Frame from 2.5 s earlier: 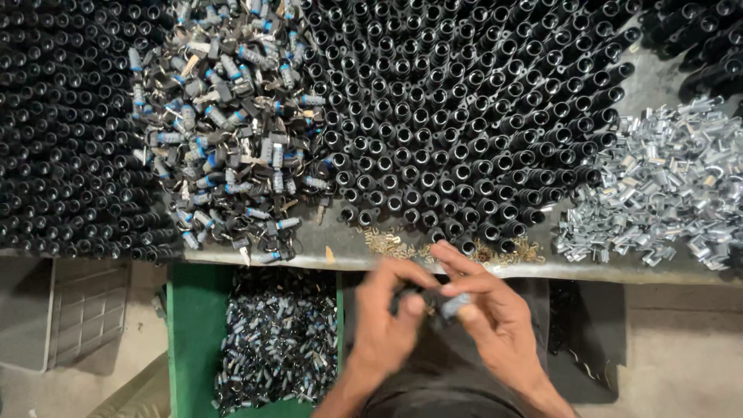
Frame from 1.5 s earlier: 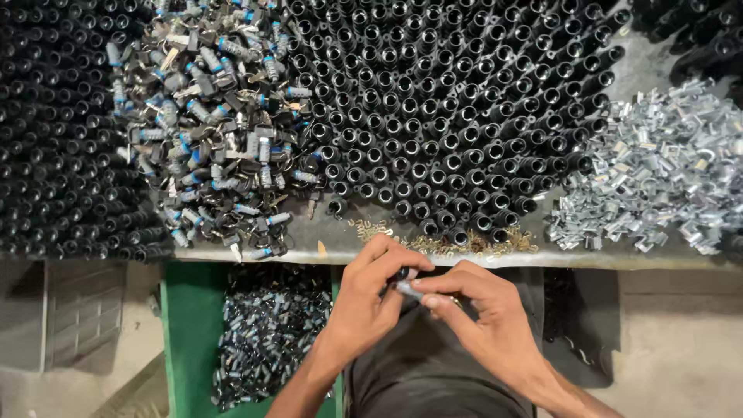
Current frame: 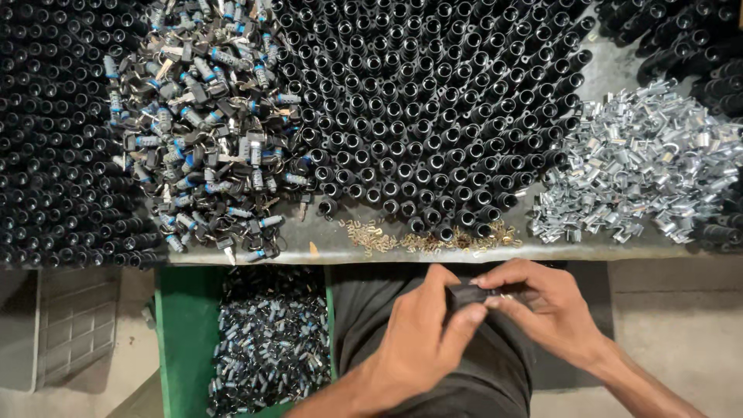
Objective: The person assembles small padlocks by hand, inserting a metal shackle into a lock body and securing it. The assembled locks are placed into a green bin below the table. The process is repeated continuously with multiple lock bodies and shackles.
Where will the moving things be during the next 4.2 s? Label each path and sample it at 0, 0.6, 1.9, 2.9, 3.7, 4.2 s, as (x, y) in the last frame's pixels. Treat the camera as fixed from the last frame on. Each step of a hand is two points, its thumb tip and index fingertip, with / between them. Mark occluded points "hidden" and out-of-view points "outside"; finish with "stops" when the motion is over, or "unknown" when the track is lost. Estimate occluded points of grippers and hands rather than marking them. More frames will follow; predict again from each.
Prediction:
grey lock cylinder with key: (269, 221) (269, 221) (376, 270) (395, 279) (394, 273) (461, 290)
black tubular lock housing: (326, 208) (326, 208) (326, 208) (326, 208) (384, 272) (450, 287)
left hand: (481, 315)/(458, 292) (296, 259)/(297, 233) (371, 277)/(377, 269) (393, 288)/(394, 285) (384, 273)/(395, 253) (447, 294)/(455, 271)
right hand: (494, 303)/(488, 286) (591, 317)/(564, 311) (395, 272)/(401, 262) (406, 284)/(398, 269) (405, 287)/(398, 266) (457, 299)/(470, 285)

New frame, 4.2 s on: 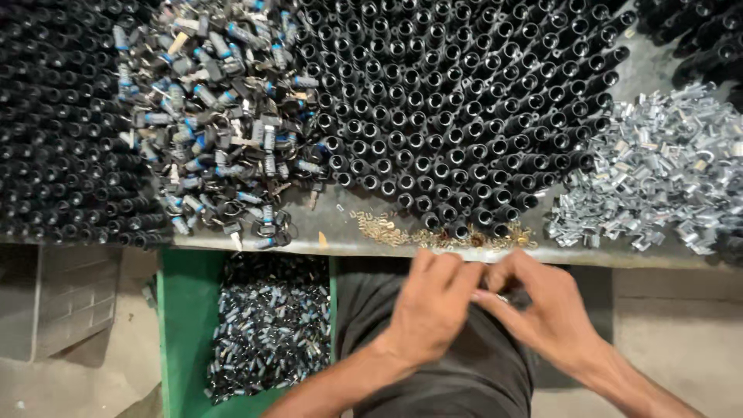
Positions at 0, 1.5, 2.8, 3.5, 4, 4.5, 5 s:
grey lock cylinder with key: (488, 290) (467, 275) (457, 276) (422, 270) (430, 271) (434, 260) (419, 268)
black tubular lock housing: (474, 286) (454, 277) (446, 277) (400, 269) (373, 256) (337, 238) (300, 220)
black tubular lock housing: (370, 182) (370, 182) (370, 182) (370, 182) (370, 182) (373, 182) (403, 267)
left hand: (469, 293)/(481, 270) (443, 283)/(465, 244) (439, 289)/(452, 254) (420, 284)/(422, 260) (389, 259)/(390, 241) (380, 193)/(373, 183) (409, 267)/(424, 248)
right hand: (477, 298)/(492, 285) (463, 289)/(463, 269) (455, 282)/(456, 280) (441, 269)/(427, 290) (444, 272)/(434, 266) (446, 270)/(439, 260) (431, 275)/(430, 261)

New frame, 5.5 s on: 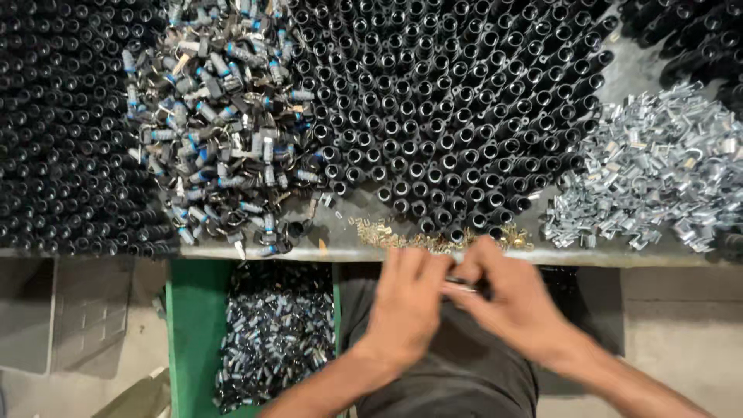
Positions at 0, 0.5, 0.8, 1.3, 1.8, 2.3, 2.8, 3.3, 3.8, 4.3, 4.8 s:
black tubular lock housing: (296, 229) (301, 230) (301, 252) (325, 259) (350, 279) (341, 299) (325, 251) stops
grey lock cylinder with key: (268, 225) (268, 225) (268, 225) (268, 225) (268, 225) (268, 225) (268, 230) (256, 244) (365, 275) (374, 279) (425, 280)
left hand: (442, 283)/(455, 252) (308, 235)/(297, 213) (306, 265)/(307, 235) (331, 266)/(329, 242) (358, 291)/(356, 263) (355, 299)/(350, 277) (287, 243)/(271, 234) (256, 240)/(247, 233) (353, 281)/(362, 273) (363, 286)/(370, 276) (348, 269)/(318, 253)
right hand: (448, 288)/(471, 274) (376, 285)/(368, 251) (343, 235)/(328, 205) (361, 259)/(360, 248) (369, 289)/(363, 275) (374, 327)/(351, 295) (344, 268)/(353, 227) (358, 267)/(360, 258) (382, 276)/(383, 267) (391, 282)/(395, 273) (416, 285)/(402, 281)

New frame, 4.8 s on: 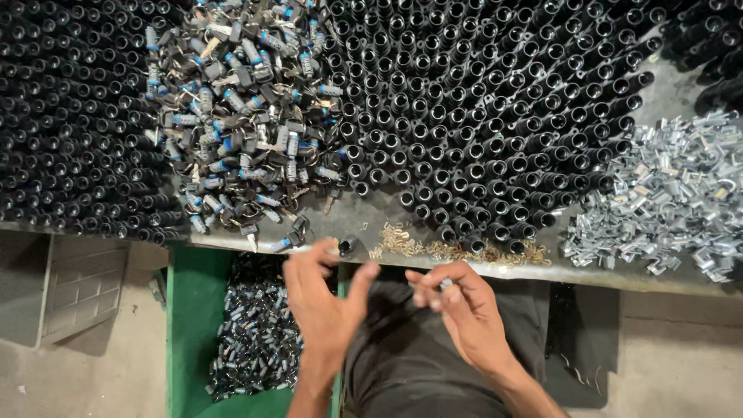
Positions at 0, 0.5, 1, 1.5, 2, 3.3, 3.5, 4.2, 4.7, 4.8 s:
black tubular lock housing: (347, 246) (399, 282) (436, 287) (416, 292) (451, 318) hidden hidden hidden hidden hidden
grey lock cylinder with key: (446, 286) (425, 284) (452, 291) (435, 298) (465, 303) hidden hidden hidden hidden hidden
grey lock cylinder with key: (284, 243) (284, 243) (284, 243) (284, 243) (284, 243) (388, 268) (396, 272) (432, 273) (433, 283) (436, 286)
left hand: (369, 267)/(341, 249) (402, 291)/(407, 272) (425, 288)/(452, 255) (404, 270)/(421, 286) (464, 349)/(441, 289) (384, 281)/(388, 269) (390, 281)/(395, 269) (434, 285)/(438, 267) (433, 295)/(441, 280) (432, 297)/(444, 282)
right hand: (440, 290)/(425, 284) (428, 297)/(417, 268) (438, 293)/(456, 282) (431, 307)/(450, 303) (468, 298)/(457, 292) (407, 270)/(407, 258) (411, 273)/(418, 265) (438, 277)/(448, 262) (445, 283)/(459, 281) (445, 287)/(461, 283)

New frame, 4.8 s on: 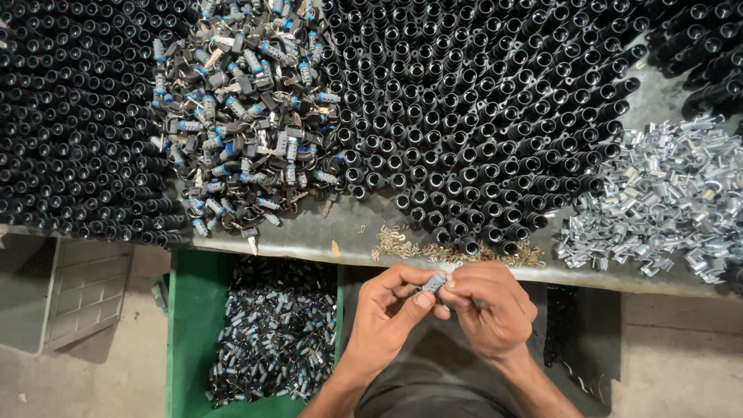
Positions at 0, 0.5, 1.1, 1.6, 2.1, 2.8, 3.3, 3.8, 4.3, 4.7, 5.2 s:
grey lock cylinder with key: (432, 284) (466, 279) (430, 272) (460, 283) (541, 326) hidden hidden hidden hidden hidden hidden
black tubular lock housing: (358, 193) (358, 193) (406, 269) (442, 277) (525, 323) hidden hidden hidden hidden hidden hidden
grey lock cylinder with key: hidden hidden hidden hidden hidden (311, 234) (399, 271) (425, 274) (448, 288) (482, 289) (439, 290)
black tubular lock housing: (418, 215) (418, 215) (418, 215) (418, 215) (418, 215) (418, 215) (418, 215) (418, 215) (418, 215) (419, 219) (427, 290)
left hand: (428, 296)/(440, 282) (403, 249)/(391, 232) (415, 271)/(418, 252) (436, 284)/(445, 267) (501, 362)/(506, 298) (317, 236)/(308, 226) (390, 272)/(399, 268) (424, 284)/(422, 268) (452, 299)/(440, 288) (424, 230)/(416, 229) (422, 290)/(445, 274)
right hand: (441, 286)/(457, 283) (480, 277)/(454, 268) (433, 282)/(426, 258) (442, 286)/(464, 272) (535, 335)/(534, 302) (385, 273)/(384, 265) (425, 273)/(418, 257) (439, 280)/(449, 271) (457, 291)/(451, 269) (482, 286)/(468, 277) (447, 306)/(446, 287)

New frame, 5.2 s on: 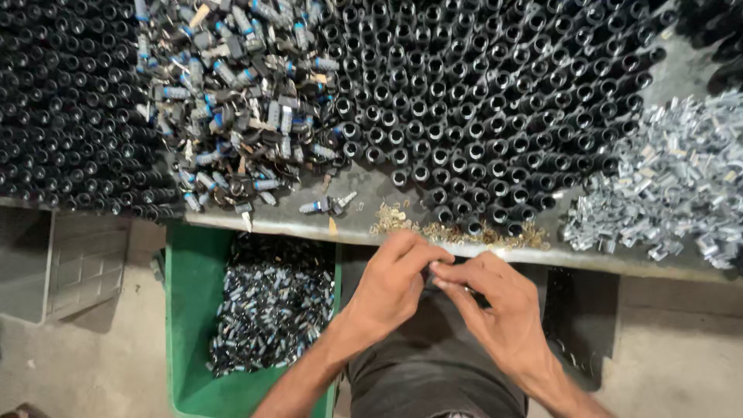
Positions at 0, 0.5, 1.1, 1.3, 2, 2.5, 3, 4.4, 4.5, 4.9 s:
grey lock cylinder with key: (439, 271) (537, 303) hidden hidden hidden hidden hidden hidden hidden hidden
black tubular lock housing: (426, 271) (520, 299) hidden hidden hidden hidden hidden hidden hidden hidden
grey lock cylinder with key: (315, 207) (315, 207) (310, 216) (337, 239) (414, 261) (458, 246) (455, 274) hidden hidden hidden
black tubular lock housing: (399, 178) (399, 178) (399, 178) (399, 178) (399, 178) (409, 199) (431, 270) hidden hidden hidden
grey lock cylinder with key: hidden hidden hidden hidden hidden hidden hidden (302, 220) (348, 235) (420, 255)
left hand: (421, 271)/(445, 255) (501, 334)/(511, 288) (318, 224)/(306, 216) (334, 232)/(347, 228) (407, 269)/(410, 264) (409, 208)/(399, 197) (423, 263)/(441, 247) (315, 217)/(307, 209) (350, 243)/(352, 230) (412, 262)/(415, 256)
right hand: (446, 287)/(446, 268) (526, 319)/(525, 287) (377, 251)/(371, 239) (388, 248)/(388, 241) (423, 264)/(422, 246) (469, 258)/(448, 237) (444, 280)/(450, 264) (373, 255)/(375, 245) (388, 256)/(391, 247) (432, 255)/(442, 251)

